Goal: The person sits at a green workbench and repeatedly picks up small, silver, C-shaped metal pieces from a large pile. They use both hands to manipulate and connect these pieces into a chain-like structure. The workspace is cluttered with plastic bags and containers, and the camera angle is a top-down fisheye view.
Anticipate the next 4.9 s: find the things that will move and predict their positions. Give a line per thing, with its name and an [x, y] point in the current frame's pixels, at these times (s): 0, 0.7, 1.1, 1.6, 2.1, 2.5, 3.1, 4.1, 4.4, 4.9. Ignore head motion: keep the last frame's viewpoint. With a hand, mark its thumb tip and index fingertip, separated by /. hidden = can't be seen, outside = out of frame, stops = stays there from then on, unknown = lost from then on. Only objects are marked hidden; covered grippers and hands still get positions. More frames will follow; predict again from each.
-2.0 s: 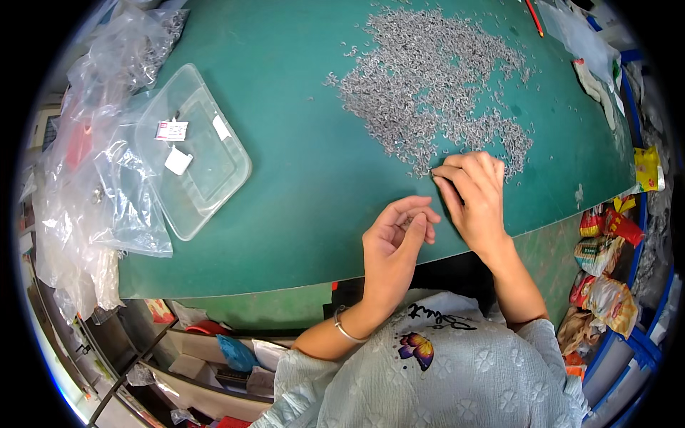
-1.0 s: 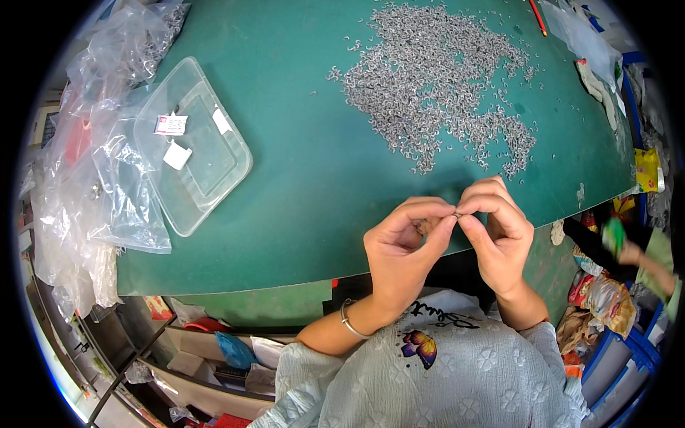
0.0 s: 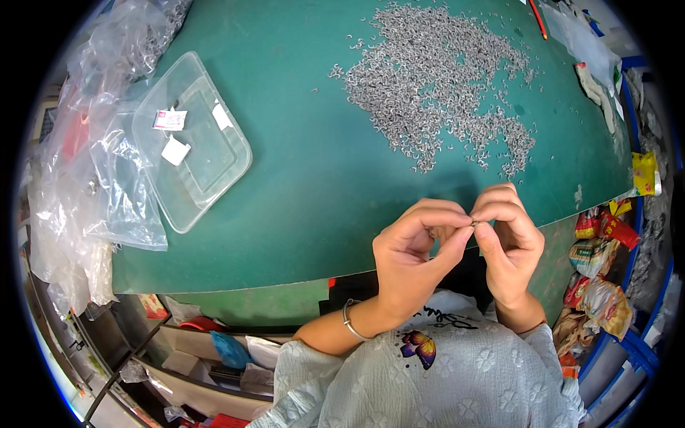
small silver C-shaped metal piece: hidden hidden hidden [438, 177] [461, 180] [465, 212] [472, 228] hidden hidden hidden
small silver C-shaped metal piece: hidden hidden hidden hidden hidden hidden hidden [456, 178] [454, 178] [468, 224]
left hand: [462, 234]/[464, 219] [455, 228]/[454, 225] [426, 218]/[434, 216] [422, 214]/[436, 204] [430, 215]/[433, 197] [456, 225]/[459, 204] [462, 236]/[463, 220] [439, 217]/[452, 212] [432, 215]/[443, 203] [455, 237]/[462, 218]
right hand: [470, 226]/[474, 218] [474, 221]/[474, 210] [448, 158]/[452, 146] [448, 182]/[449, 174] [468, 179]/[467, 172] [466, 214]/[466, 205] [474, 228]/[471, 221] [473, 186]/[477, 173] [461, 190]/[465, 179] [467, 227]/[465, 225]

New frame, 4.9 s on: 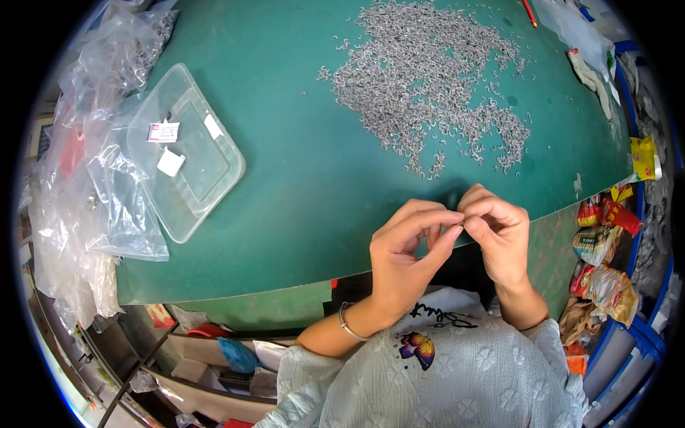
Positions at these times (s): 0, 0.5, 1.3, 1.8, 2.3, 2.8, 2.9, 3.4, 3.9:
small silver C-shaped metal piece: hidden hidden [448, 172] [457, 214] [460, 221] [465, 227] [465, 227] [468, 226] hidden
left hand: [452, 233]/[457, 214] [453, 231]/[457, 216] [414, 214]/[427, 198] [452, 228]/[451, 205] [449, 228]/[454, 216] [451, 230]/[459, 226] [451, 230]/[459, 227] [450, 229]/[460, 229] [449, 229]/[455, 236]
right hand: [463, 223]/[461, 221] [458, 235]/[463, 222] [457, 178]/[459, 169] [463, 214]/[459, 204] [461, 229]/[462, 215] [463, 230]/[468, 220] [464, 230]/[468, 220] [467, 227]/[468, 221] [475, 203]/[477, 192]

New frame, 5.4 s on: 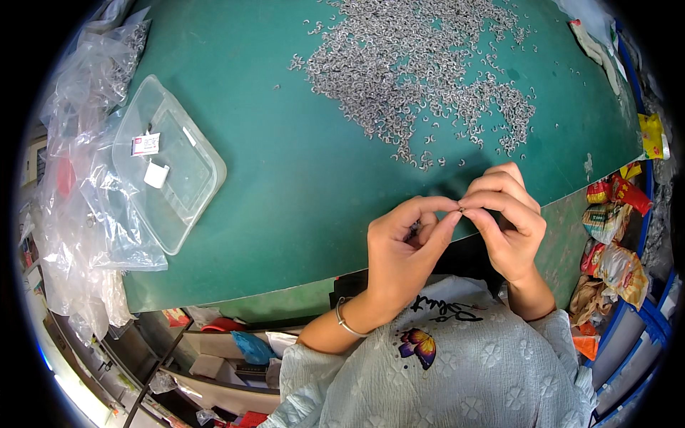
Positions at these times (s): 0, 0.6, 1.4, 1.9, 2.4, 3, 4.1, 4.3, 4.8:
small silver C-shaped metal piece: hidden hidden [471, 199] [473, 221] [471, 225] hidden hidden hidden hidden
left hand: [451, 219]/[453, 205] [460, 224]/[461, 213] [459, 219]/[457, 195] [456, 227]/[457, 210] [457, 229]/[457, 218] [431, 212]/[442, 217] [455, 211]/[455, 201] [455, 214]/[455, 204] [451, 217]/[457, 202]
right hand: [464, 211]/[465, 201] [472, 211]/[475, 200] [475, 202]/[469, 191] [476, 217]/[466, 215] [475, 224]/[470, 223] [471, 194]/[472, 182] [463, 204]/[462, 197] [463, 208]/[464, 198] [462, 211]/[468, 199]

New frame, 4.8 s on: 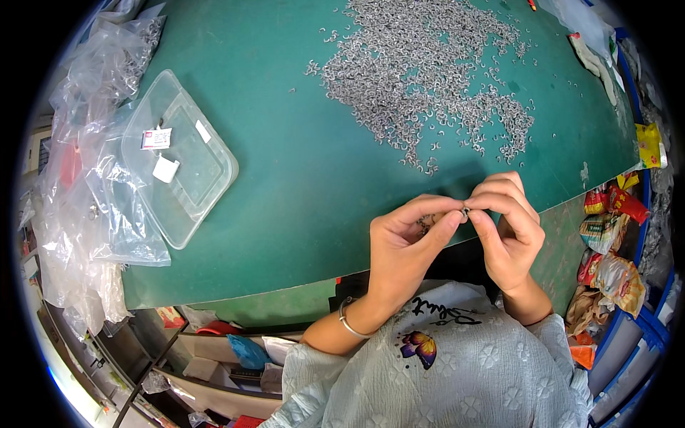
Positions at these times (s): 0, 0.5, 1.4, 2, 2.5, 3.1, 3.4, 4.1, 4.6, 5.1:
small bunch of linked silver metal pieces: [425, 224] [428, 228] [430, 238] [430, 238] [430, 238] [427, 244] [429, 245] [430, 244] [433, 226] [433, 235]
small silver C-shaped metal piece: [466, 211] [469, 217] [475, 228] [476, 227] [477, 225] [477, 231] [479, 232] [476, 232] [470, 230] [477, 227]
left hand: [454, 218]/[459, 204] [457, 224]/[463, 209] [462, 235]/[466, 221] [458, 241]/[461, 225] [467, 234]/[467, 221] [462, 240]/[465, 224] [464, 241]/[466, 224] [465, 242]/[467, 224] [457, 232]/[461, 221] [470, 240]/[475, 215]
right hand: [465, 213]/[471, 201] [470, 219]/[476, 209] [477, 226]/[490, 219] [475, 228]/[491, 221] [475, 226]/[489, 216] [474, 231]/[480, 222] [474, 233]/[481, 222] [471, 238]/[478, 224] [470, 235]/[477, 226] [477, 230]/[484, 219]

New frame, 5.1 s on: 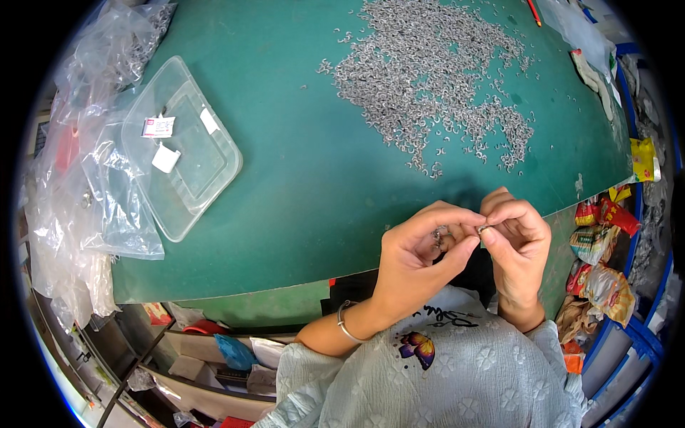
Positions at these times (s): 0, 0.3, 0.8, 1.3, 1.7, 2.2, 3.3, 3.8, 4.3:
small bunch of linked silver metal pieces: [438, 236] [436, 237] [436, 230] [429, 234] hidden hidden [407, 225] [396, 235] [401, 257]
small silver C-shaped metal piece: hidden hidden hidden hidden hidden [429, 173] [455, 220] [458, 234] [465, 253]
left hand: [473, 242]/[479, 217] [471, 239]/[478, 219] [469, 235]/[472, 220] [428, 230]/[438, 231] [422, 213]/[442, 214] [414, 214]/[424, 196] [449, 226]/[446, 198] [446, 244]/[439, 209] [449, 266]/[449, 238]
right hand: [480, 233]/[488, 222] [478, 236]/[485, 222] [476, 238]/[481, 222] [469, 185]/[472, 167] [454, 174]/[457, 166] [440, 184]/[441, 168] [458, 222]/[462, 205] [459, 236]/[465, 220] [461, 251]/[465, 241]

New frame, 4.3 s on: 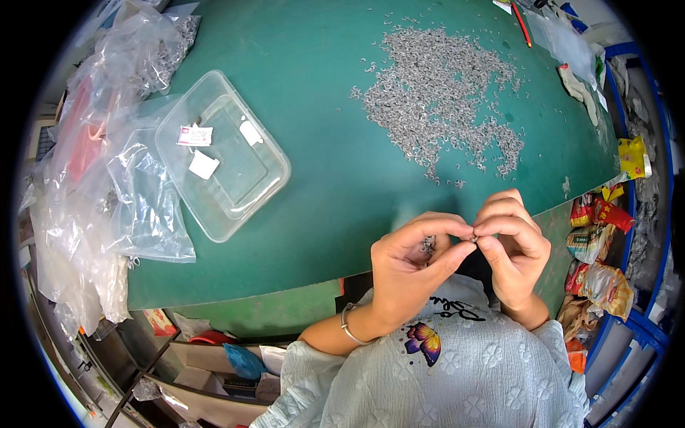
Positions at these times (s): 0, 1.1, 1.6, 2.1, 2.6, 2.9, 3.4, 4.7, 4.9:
small bunch of linked silver metal pieces: [428, 245] [430, 220] hidden hidden hidden hidden [469, 210] [481, 225] [480, 223]
small silver C-shaped metal piece: hidden hidden hidden hidden [492, 166] [493, 169] [495, 202] [511, 222] [515, 224]
left hand: [464, 250]/[463, 228] [429, 200]/[437, 190] [460, 208]/[468, 199] [453, 208]/[460, 199] [452, 210]/[464, 204] [459, 209]/[471, 201] [490, 207]/[490, 198] [506, 229]/[507, 216] [508, 230]/[510, 213]
right hand: [472, 237]/[475, 229] [447, 205]/[447, 163] [486, 158]/[501, 125] [479, 185]/[484, 162] [498, 170]/[500, 164] [499, 174]/[498, 162] [498, 204]/[502, 189] [511, 223]/[516, 216] [514, 224]/[515, 217]

